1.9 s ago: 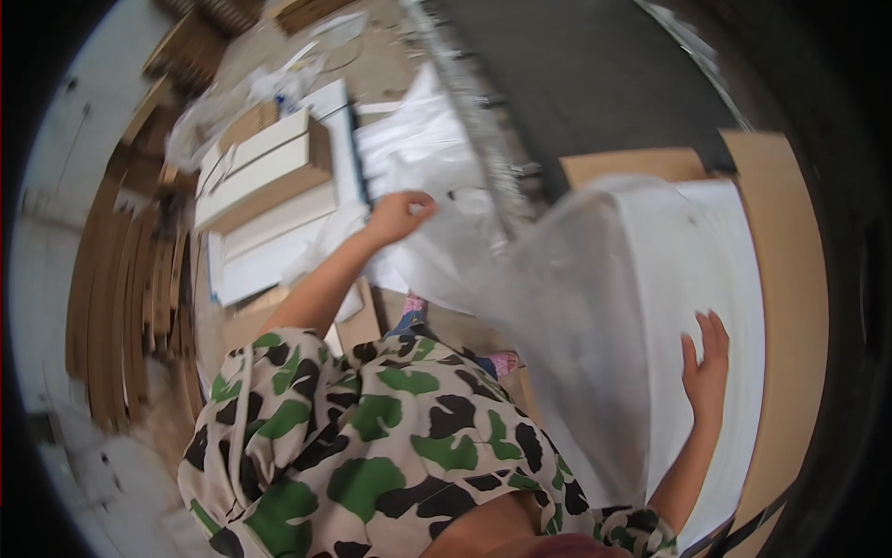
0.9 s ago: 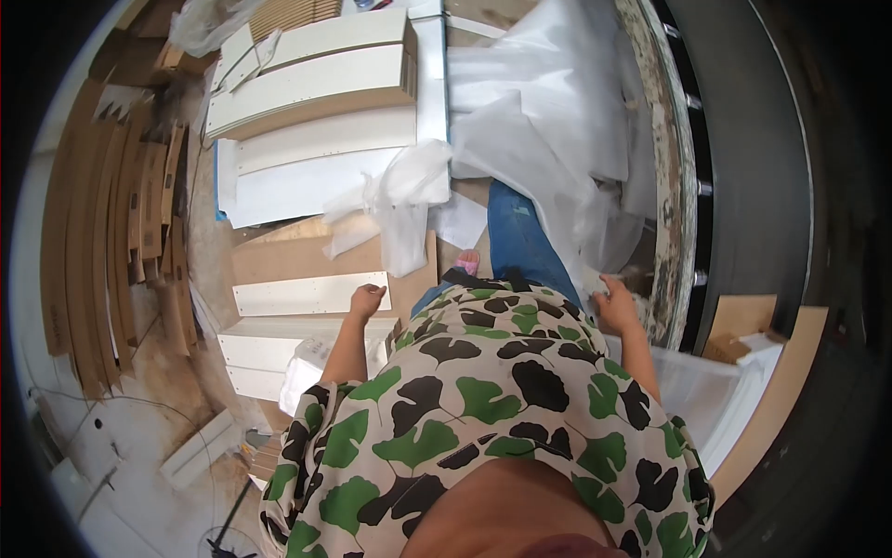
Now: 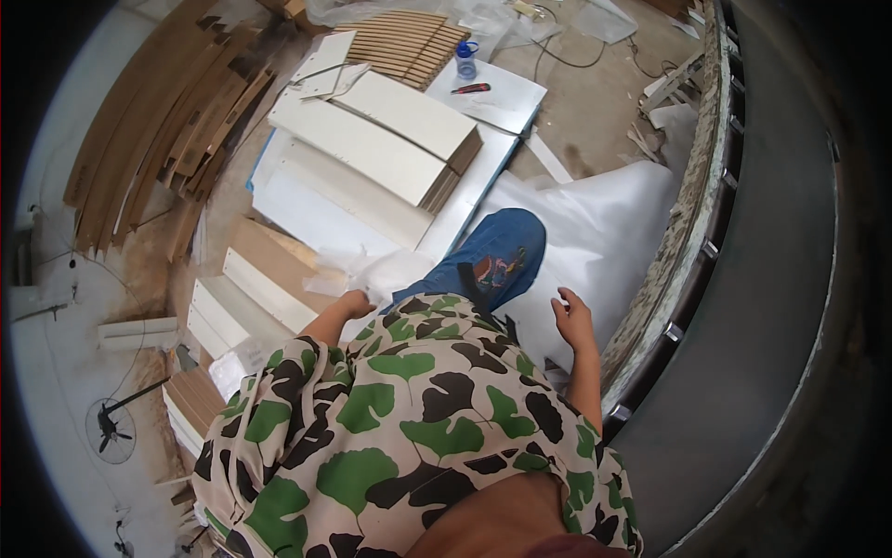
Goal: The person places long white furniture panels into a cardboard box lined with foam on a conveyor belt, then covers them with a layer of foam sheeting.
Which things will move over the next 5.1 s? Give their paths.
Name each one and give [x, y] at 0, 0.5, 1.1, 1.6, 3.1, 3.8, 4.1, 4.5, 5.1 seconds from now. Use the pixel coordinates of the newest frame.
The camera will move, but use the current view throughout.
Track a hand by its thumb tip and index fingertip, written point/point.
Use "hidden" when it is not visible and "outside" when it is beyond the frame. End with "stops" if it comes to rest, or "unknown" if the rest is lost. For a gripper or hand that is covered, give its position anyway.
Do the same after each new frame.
long foam-lined cardboard box: hidden outside outside outside outside outside outside hidden [745, 2]
left hand: [376, 305]/[366, 305] [500, 131]/[491, 134] [554, 35]/[545, 40] [540, 7]/[532, 12] outside outside unknown
right hand: [555, 301]/[561, 290] [648, 200]/[650, 199] [658, 55]/[657, 57] [651, 2]/[650, 4] outside outside outside unknown

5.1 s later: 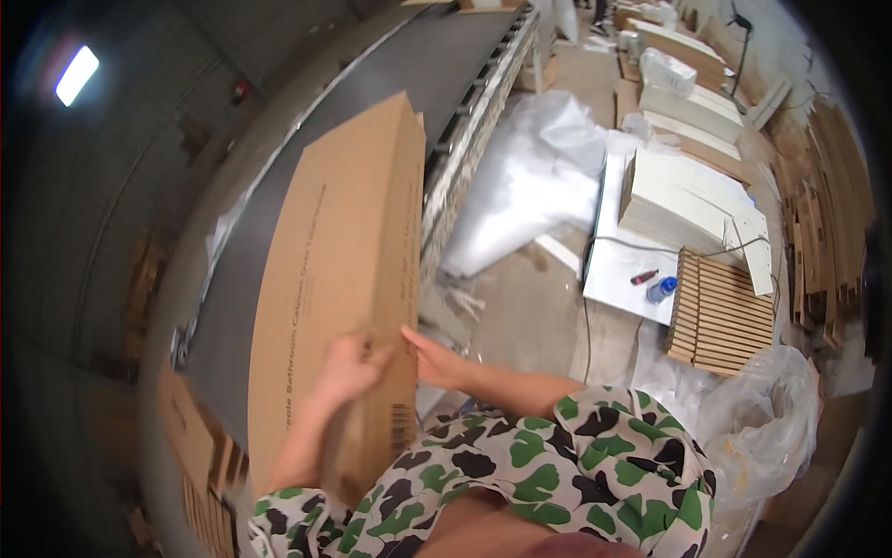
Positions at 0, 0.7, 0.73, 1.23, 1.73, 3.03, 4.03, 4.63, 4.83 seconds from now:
long foam-lined cardboard box: [341, 293] [376, 150] [375, 149] [391, 129] [418, 90] [452, 62] [435, 84] [427, 91] [408, 87]
left hand: [380, 354]/[370, 350] [415, 158]/[412, 153] [416, 152]/[413, 146] [442, 94]/[437, 93] [473, 59]/[471, 59] [425, 19]/[424, 12] [459, 76]/[458, 79] [438, 94]/[446, 111] [414, 104]/[421, 129]
right hand: [404, 343]/[384, 348] [548, 217]/[545, 224] [557, 210]/[555, 217] [596, 162]/[593, 167] [560, 81]/[559, 86] [504, 6]/[498, 9] [491, 41]/[487, 32] [487, 52]/[499, 57] [473, 53]/[483, 61]

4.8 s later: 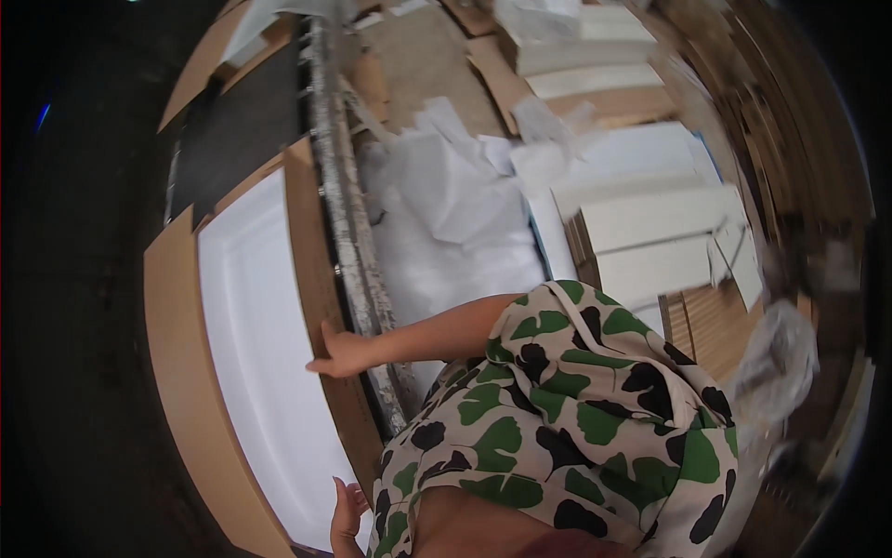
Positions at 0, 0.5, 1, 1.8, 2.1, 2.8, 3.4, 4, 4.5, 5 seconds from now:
long foam-lined cardboard box: [265, 363] [240, 333] stops
long white drilled panels (first set): [592, 80] [592, 80] [592, 80] [592, 80] [592, 80] [546, 101] [558, 113] [586, 180] [590, 194] [596, 170]
left hand: [330, 475]/[362, 480] [421, 289]/[419, 277] [470, 272]/[461, 271] [520, 85]/[516, 87] [528, 94]/[525, 94] [545, 86]/[536, 88] [582, 87]/[576, 97] [580, 178]/[573, 179] [572, 194]/[569, 191] [577, 171]/[564, 170]
right hand: [318, 360]/[332, 318] [622, 290]/[625, 291] [626, 299]/[626, 307] [580, 98]/[576, 102] [558, 107]/[555, 113] [555, 103]/[548, 106] [589, 111]/[590, 121] [576, 210]/[568, 216] [570, 219]/[573, 234] [567, 205]/[561, 216]

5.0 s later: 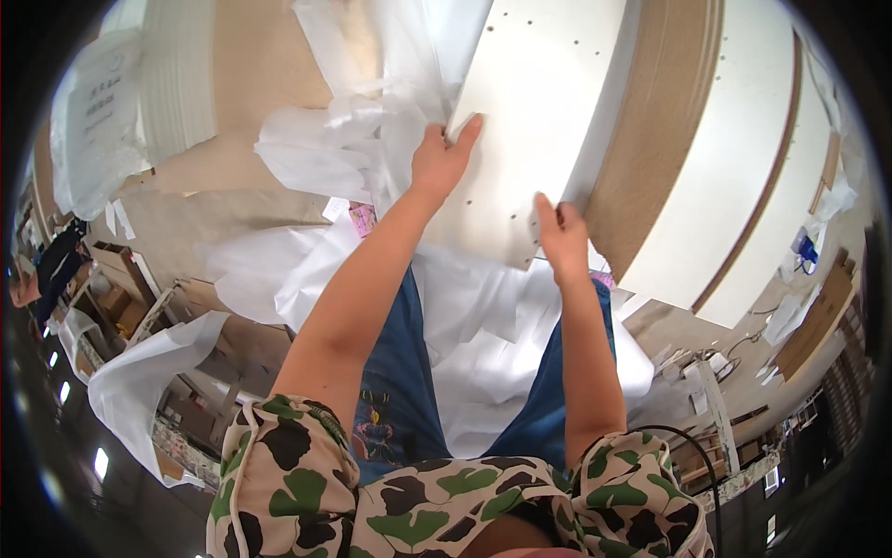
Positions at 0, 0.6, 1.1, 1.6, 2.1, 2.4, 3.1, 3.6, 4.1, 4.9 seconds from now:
long white drilled panels (first set): [530, 112] [484, 130] hidden outside outside outside outside outside outside outside
left hand: [481, 127]/[456, 141] [368, 354]/[383, 339] outside outside outside outside outside outside outside outside
right hand: [545, 197]/[554, 214] [605, 342]/[564, 321] unknown

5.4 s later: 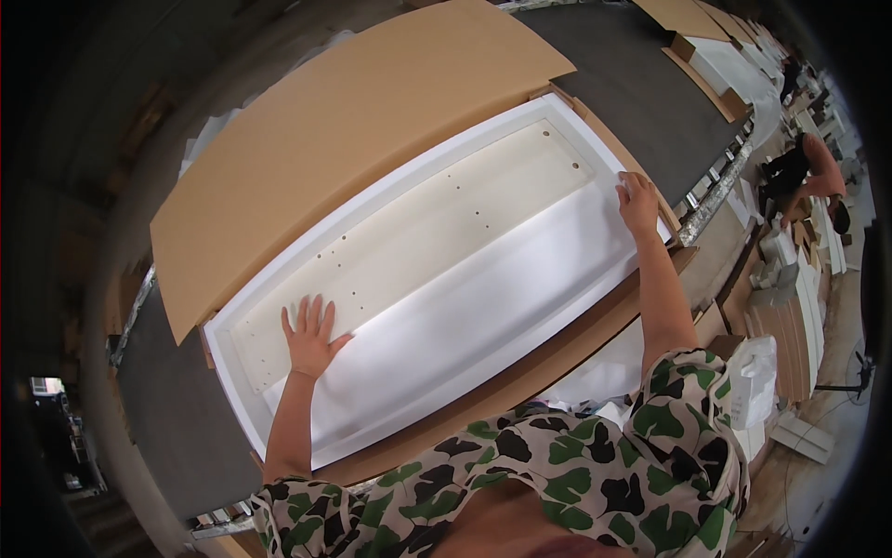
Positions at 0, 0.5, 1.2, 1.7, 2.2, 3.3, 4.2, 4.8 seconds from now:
long foam-lined cardboard box: [418, 258] [418, 258] [418, 258] [467, 156] [514, 136] hidden hidden hidden
long white drilled panels (first set): [407, 244] [408, 232] [423, 175] stops
small white foam block: hidden hidden hidden hidden hidden hidden [764, 310] [788, 298]
left hand: [347, 335]/[328, 304] [418, 281]/[410, 250] [526, 234]/[508, 213] [671, 243]/[680, 213] [698, 212]/[694, 194] [729, 232]/[719, 229] [751, 193]/[746, 190] [794, 245]/[788, 245]
right hand: [622, 188]/[623, 176] [648, 214]/[655, 193] [602, 493]/[600, 502] [714, 386]/[709, 387] [700, 392]/[695, 397] [728, 375]/[720, 382] [762, 300]/[756, 303] [788, 290]/[785, 292]

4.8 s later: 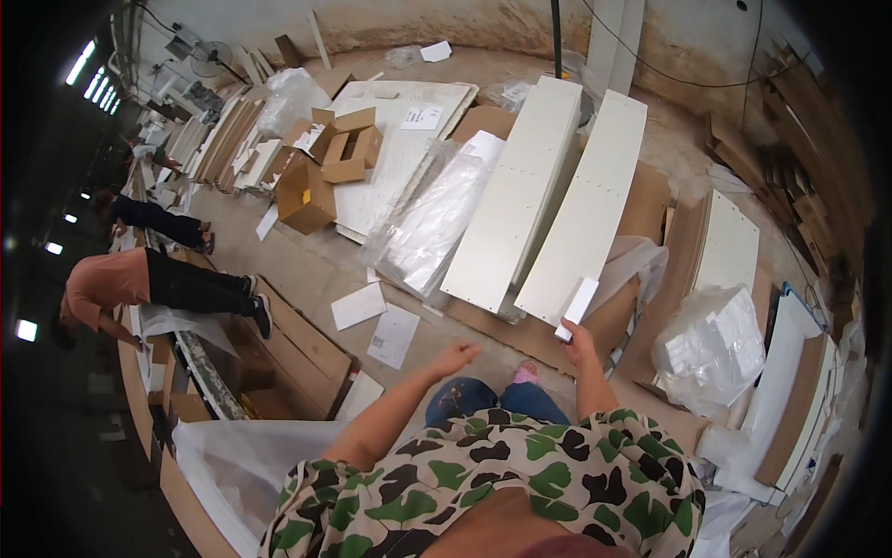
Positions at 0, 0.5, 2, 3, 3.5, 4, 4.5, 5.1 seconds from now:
long white drilled panels (second set): [588, 206] [564, 250] [511, 227] [639, 389] [724, 534] hidden hidden hidden
small white foam block: [576, 308] [530, 356] [517, 330] outside outside outside outside hidden
left hand: [482, 353]/[480, 356] [533, 262]/[521, 272] [487, 216]/[498, 232] [613, 404]/[619, 403] [784, 509]/[785, 508] unknown
right hand: [565, 318]/[563, 316] [508, 378]/[509, 376] [489, 343]/[489, 344] [608, 552]/[611, 543] outside outside outside outside

